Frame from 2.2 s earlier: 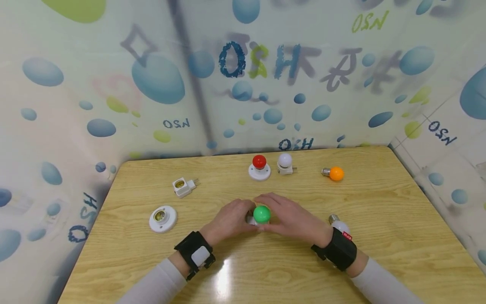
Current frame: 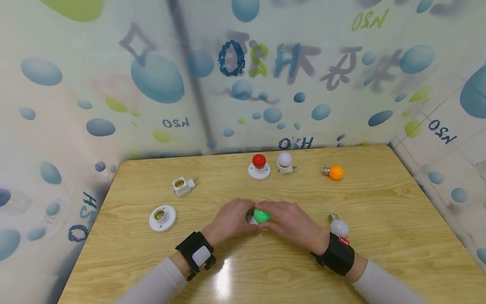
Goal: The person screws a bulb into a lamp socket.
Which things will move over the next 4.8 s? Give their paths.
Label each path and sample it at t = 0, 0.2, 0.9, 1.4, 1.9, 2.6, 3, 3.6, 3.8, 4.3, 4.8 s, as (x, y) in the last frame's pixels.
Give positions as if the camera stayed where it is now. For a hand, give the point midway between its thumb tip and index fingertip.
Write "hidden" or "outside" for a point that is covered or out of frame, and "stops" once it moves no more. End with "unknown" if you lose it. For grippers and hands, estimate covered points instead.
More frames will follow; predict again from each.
green light bulb: (262, 215) (262, 214) (262, 215) (262, 214) (262, 215) (242, 193) (229, 174) (230, 164) stops
white plug-in lamp socket: (255, 221) (255, 221) (257, 223) (258, 224) (259, 224) (243, 203) (231, 183) (232, 174) stops
left hand: (256, 221) (255, 221) (256, 221) (256, 223) (255, 223) (236, 201) (225, 183) (225, 173) (226, 172) (224, 170) (209, 175)
right hand: (254, 219) (253, 219) (256, 217) (258, 216) (265, 206) (270, 205) (273, 206) (273, 207) (272, 206) (273, 206) (277, 203)

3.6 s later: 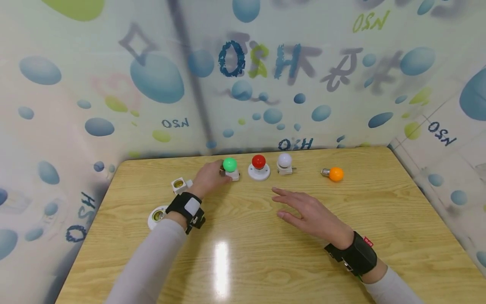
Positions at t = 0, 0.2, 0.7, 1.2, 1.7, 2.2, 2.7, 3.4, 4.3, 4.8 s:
round white lamp socket base: (158, 217) (158, 217) (158, 217) (158, 217) (158, 217) (158, 217) (161, 218) (172, 214) (242, 224) (254, 225)
left hand: (224, 173) (226, 173) (223, 171) (208, 176) (170, 189) (160, 210) (161, 218) (170, 215) (240, 224) (252, 225)

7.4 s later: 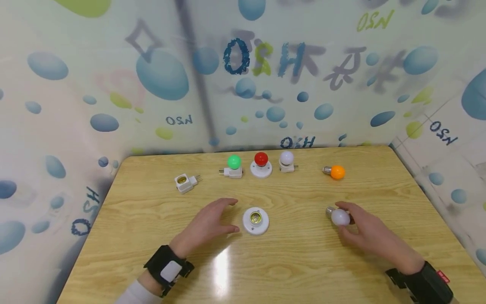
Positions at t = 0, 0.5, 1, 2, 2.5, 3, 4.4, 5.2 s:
white light bulb: (339, 217) (320, 206) (292, 205) (260, 212) (258, 214) stops
left hand: (234, 215) (243, 217) (247, 220) (250, 223) stops
right hand: (334, 218) (315, 209) (287, 206) (256, 212) (251, 215) (252, 219) (251, 220) (248, 218)

